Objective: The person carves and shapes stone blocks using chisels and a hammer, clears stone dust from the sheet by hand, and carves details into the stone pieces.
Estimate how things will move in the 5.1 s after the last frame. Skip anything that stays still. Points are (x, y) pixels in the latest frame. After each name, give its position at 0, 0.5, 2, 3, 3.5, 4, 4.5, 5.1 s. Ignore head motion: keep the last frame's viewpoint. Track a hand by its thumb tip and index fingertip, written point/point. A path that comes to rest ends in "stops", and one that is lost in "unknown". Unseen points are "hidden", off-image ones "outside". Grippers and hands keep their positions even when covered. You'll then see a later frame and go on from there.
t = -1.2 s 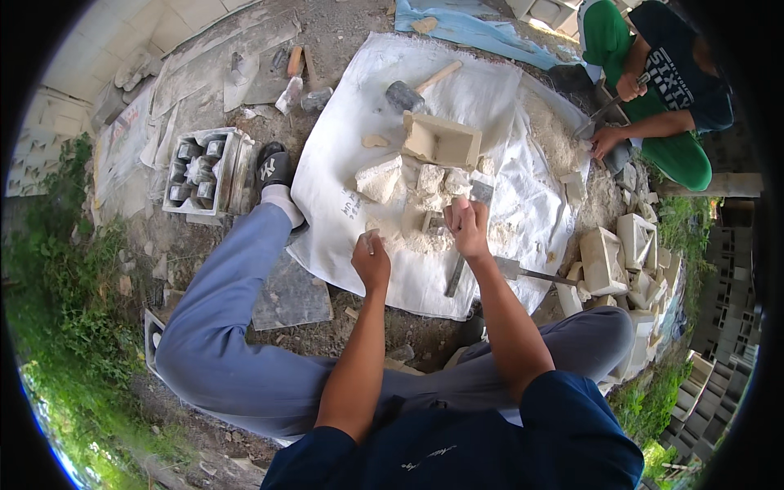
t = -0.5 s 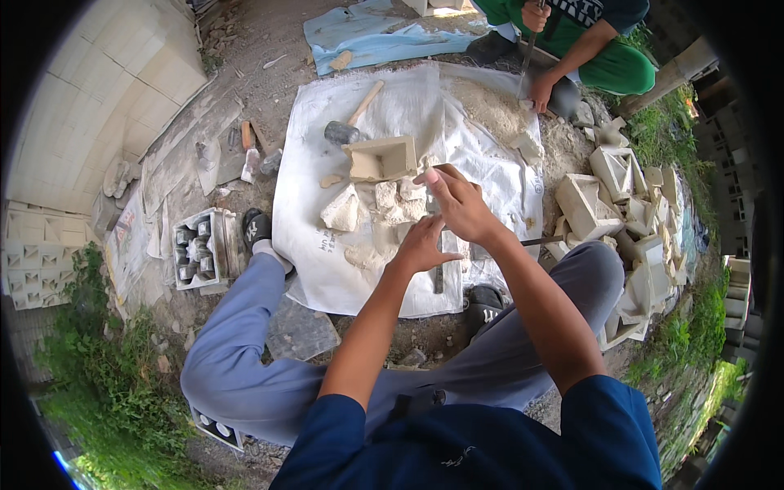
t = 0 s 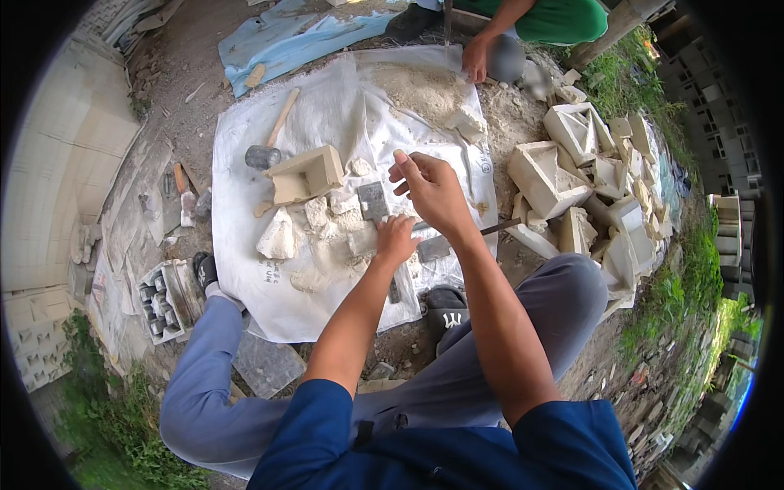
wide chisel with hollow pipe handle: (404, 230) (339, 243) (311, 252) (318, 253) (327, 274) (335, 279) (328, 284) (292, 291)
dark long chisel with solid handle: (486, 232) (486, 232) (486, 232) (486, 232) (486, 232) (486, 232) (465, 237) (363, 233)
left hand: (419, 239)/(414, 222) (353, 228)/(345, 244) (312, 228)/(319, 252) (321, 234)/(326, 248) (331, 252)/(332, 274) (335, 258)/(341, 276) (324, 262)/(335, 278) (288, 268)/(302, 287)
right hand: (397, 153)/(395, 176) (347, 144)/(349, 166) (336, 193)/(348, 207) (354, 180)/(363, 204) (354, 183)/(369, 208) (350, 182)/(366, 208) (499, 214)/(516, 239) (354, 209)/(372, 236)

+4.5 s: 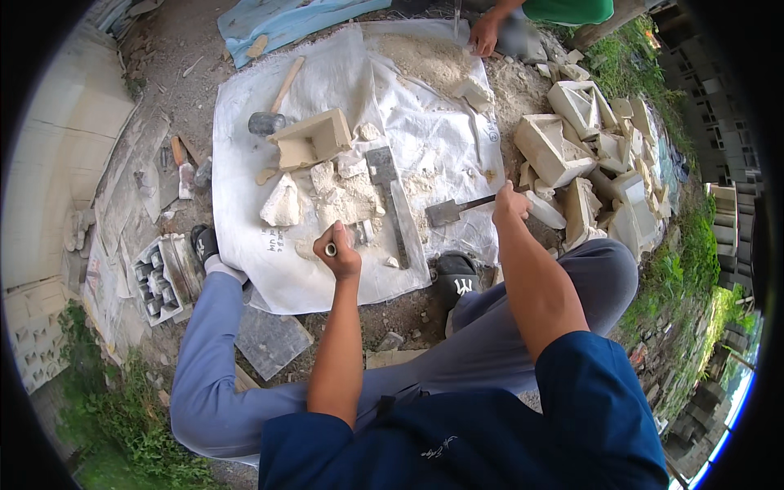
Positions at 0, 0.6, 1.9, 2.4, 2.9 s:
wide chisel with hollow pipe handle: (342, 244) (310, 249) (294, 228) (301, 225) (304, 223)
dark long chisel with solid handle: (475, 203) (389, 185) (350, 183) (351, 188) (364, 185)
left hand: (336, 222)/(347, 240) (300, 227)/(313, 249) (289, 205)/(298, 230) (304, 210)/(301, 216) (299, 199)/(309, 223)
right hand: (508, 182)/(525, 208) (370, 166)/(388, 194) (327, 175)/(350, 192) (325, 182)/(352, 195) (340, 173)/(361, 191)

